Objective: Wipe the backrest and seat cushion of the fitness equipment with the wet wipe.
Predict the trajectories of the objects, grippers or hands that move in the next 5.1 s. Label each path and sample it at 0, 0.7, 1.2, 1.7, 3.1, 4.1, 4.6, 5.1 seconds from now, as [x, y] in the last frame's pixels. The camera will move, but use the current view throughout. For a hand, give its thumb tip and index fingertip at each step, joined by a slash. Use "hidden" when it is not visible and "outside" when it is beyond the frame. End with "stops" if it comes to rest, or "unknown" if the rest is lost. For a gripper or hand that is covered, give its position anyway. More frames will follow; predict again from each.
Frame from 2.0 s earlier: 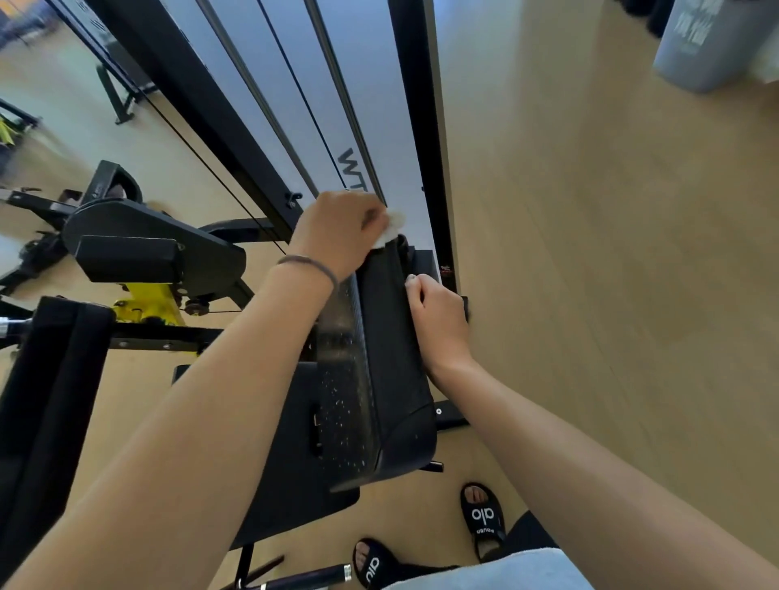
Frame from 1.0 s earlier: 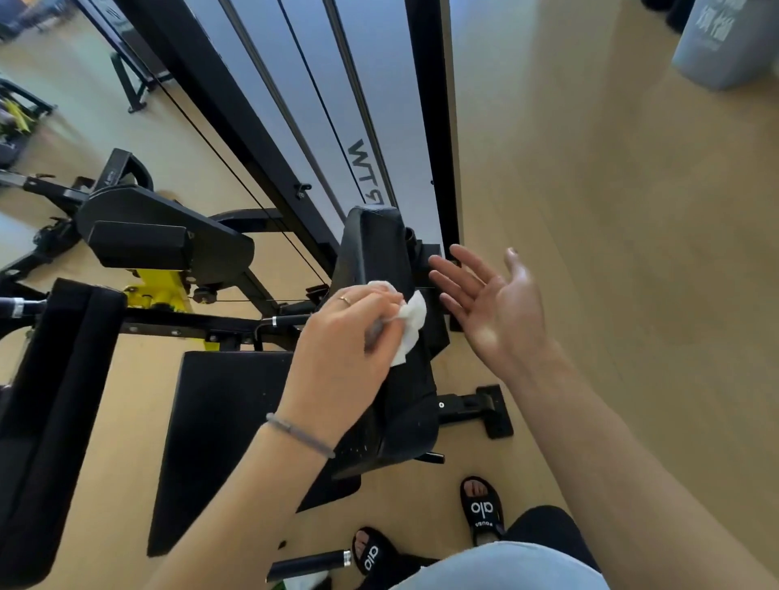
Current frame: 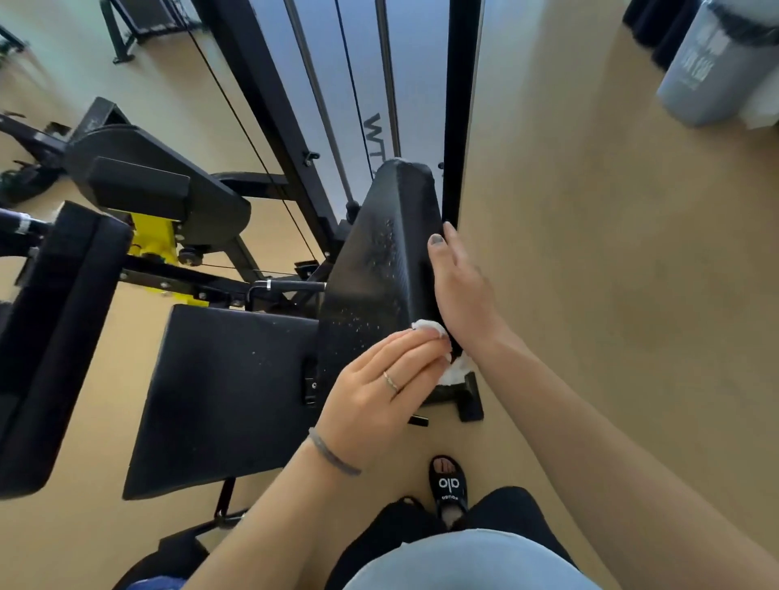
white wet wipe: [441, 348] [394, 319] [396, 251] [391, 169] [413, 354] [342, 382] [345, 326] [351, 275]
left hand: [431, 360]/[436, 347] [389, 319]/[396, 309] [395, 254]/[389, 224] [386, 168]/[400, 159] [407, 362]/[405, 327] [342, 390]/[346, 366] [355, 306]/[355, 312] [355, 262]/[351, 262]
right hand: [437, 235]/[442, 217] [440, 245]/[446, 224] [424, 170]/[436, 164] [427, 160]/[432, 154] [417, 183]/[414, 174] [417, 175]/[411, 173] [417, 172]/[415, 166] [417, 175]/[422, 159]

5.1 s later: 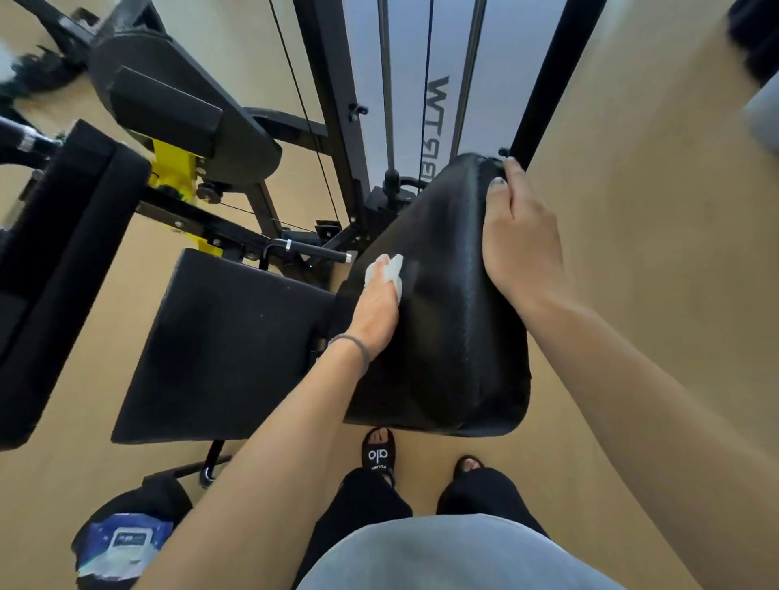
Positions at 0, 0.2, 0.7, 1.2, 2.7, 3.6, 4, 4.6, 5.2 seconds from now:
white wet wipe: [389, 273] [423, 232] [402, 240] [398, 214] [398, 364] [373, 391] [348, 408] [344, 375] [354, 358]
left hand: [400, 262]/[391, 255] [435, 219]/[443, 220] [408, 235]/[403, 231] [421, 230]/[414, 239] [391, 361]/[391, 337] [368, 404]/[369, 392] [353, 391]/[370, 389] [342, 383]/[345, 383] [367, 361]/[328, 346]
right hand: [504, 182]/[510, 159] [502, 181]/[511, 158] [502, 181]/[511, 158] [506, 181]/[514, 160] [388, 268]/[389, 270] [388, 281]/[386, 268] [385, 305]/[383, 307] [351, 335]/[332, 328] [357, 388]/[362, 383]

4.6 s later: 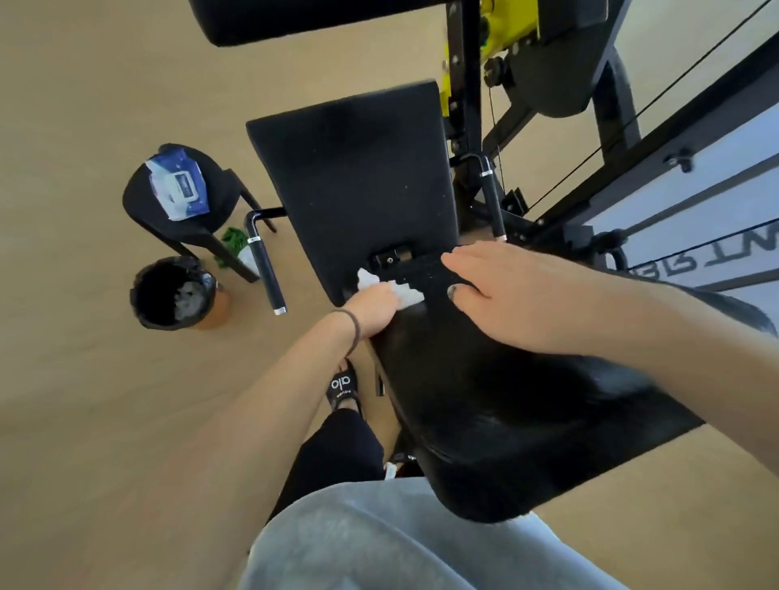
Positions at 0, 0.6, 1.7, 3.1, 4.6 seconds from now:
white wet wipe: [394, 291] [420, 293] [365, 286] [454, 282] [488, 233]
left hand: [387, 293]/[387, 296] [422, 307]/[416, 262] [344, 285]/[358, 297] [386, 258]/[388, 280] [563, 273]/[548, 278]
right hand: [452, 279]/[444, 256] [398, 312]/[400, 313] [362, 297]/[358, 318] [468, 274]/[464, 279] [499, 222]/[484, 243]

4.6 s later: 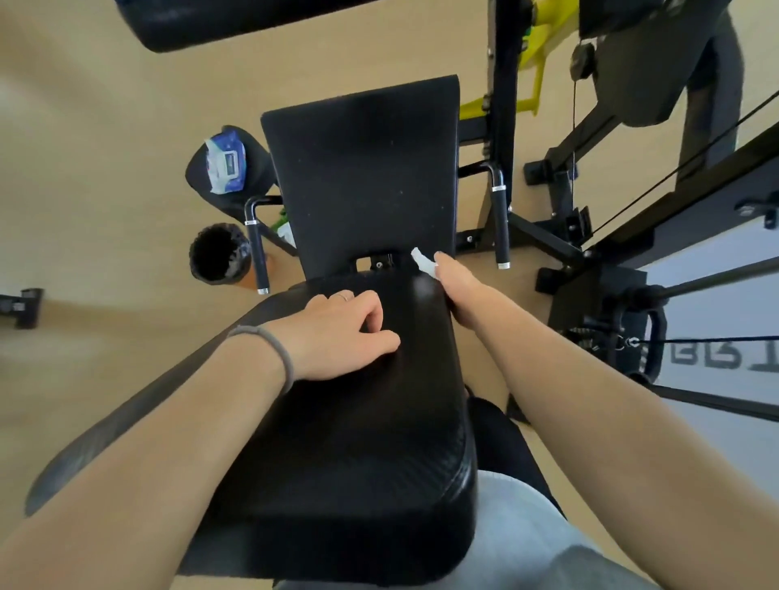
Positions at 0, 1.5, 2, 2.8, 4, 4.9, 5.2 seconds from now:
white wet wipe: [424, 262] [181, 333] [241, 346] [307, 301] [285, 273] [384, 275] [389, 279]
left hand: [399, 334]/[379, 335] [190, 336]/[217, 332] [220, 333]/[239, 336] [293, 299]/[296, 305] [298, 274]/[314, 269] [314, 287]/[322, 281] [312, 288]/[321, 279]
right hand: [430, 253]/[426, 271] [139, 358]/[152, 368] [181, 342]/[226, 333] [237, 323]/[266, 325] [275, 268]/[298, 288] [371, 258]/[408, 278] [392, 257]/[420, 280]

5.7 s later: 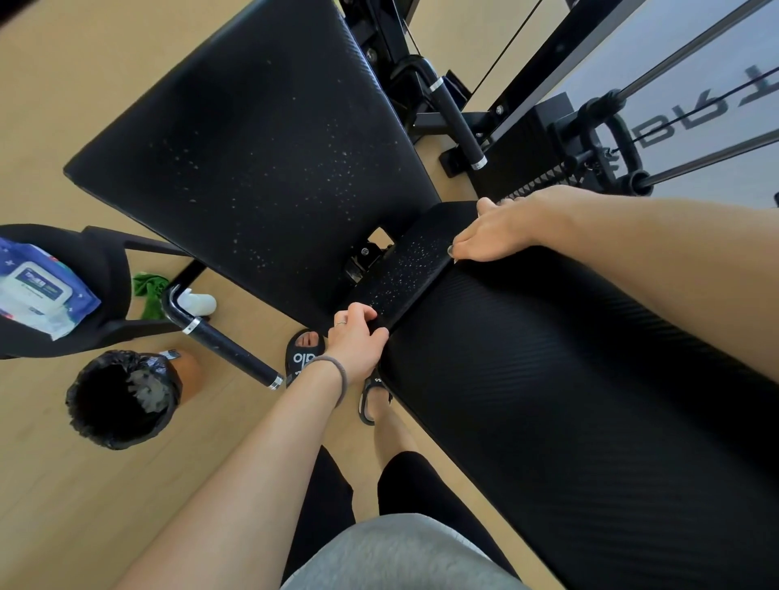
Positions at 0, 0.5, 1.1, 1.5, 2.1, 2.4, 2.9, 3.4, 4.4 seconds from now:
white wet wipe: [454, 253] [469, 236] [486, 216] [489, 218] [456, 228] [426, 260] [458, 235] [446, 273] [512, 266]
left hand: [381, 326]/[373, 310] [382, 327]/[374, 312] [449, 257]/[462, 218] [468, 243]/[492, 209] [451, 238]/[443, 246] [418, 268]/[417, 261] [457, 235]/[448, 250] [441, 275]/[441, 275] [503, 273]/[503, 269]
right hand: [460, 237]/[466, 246] [470, 203]/[477, 214] [494, 173]/[506, 182] [496, 191]/[493, 213] [466, 184]/[458, 199] [447, 210]/[452, 224] [456, 186]/[461, 211] [465, 201]/[479, 213] [529, 171]/[528, 176]

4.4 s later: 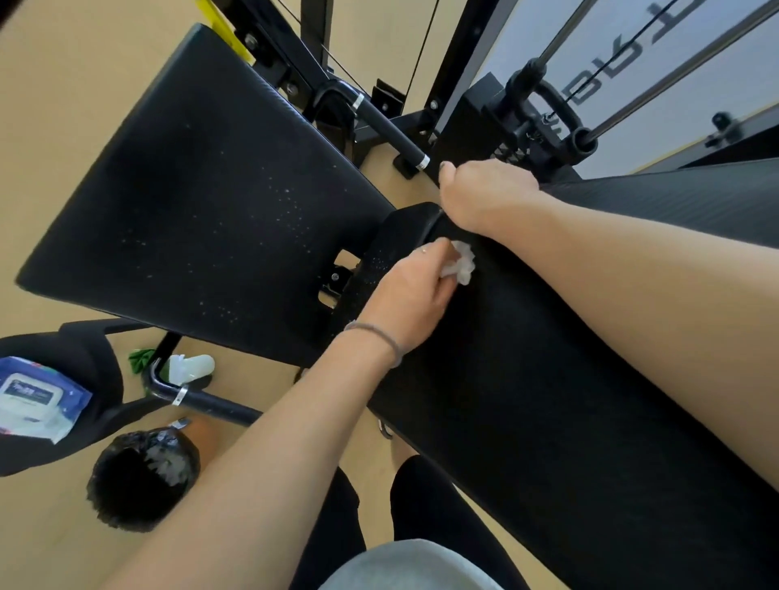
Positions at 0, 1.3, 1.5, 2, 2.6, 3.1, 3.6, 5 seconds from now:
white wet wipe: [460, 263] [354, 327] [330, 357] [317, 359] [366, 252] [349, 262] hidden [383, 251]
left hand: [453, 272]/[453, 268] [354, 330]/[357, 337] [340, 350]/[340, 350] [332, 369]/[318, 329] [332, 350]/[330, 352] [324, 357]/[326, 354] [323, 357]/[320, 358] [320, 345]/[320, 345]
right hand: [454, 167]/[458, 169] [372, 290]/[367, 272] [342, 364]/[318, 353] [332, 388]/[327, 367] [359, 266]/[369, 256] [346, 270]/[353, 268] [354, 253]/[367, 249] [388, 249]/[382, 244]

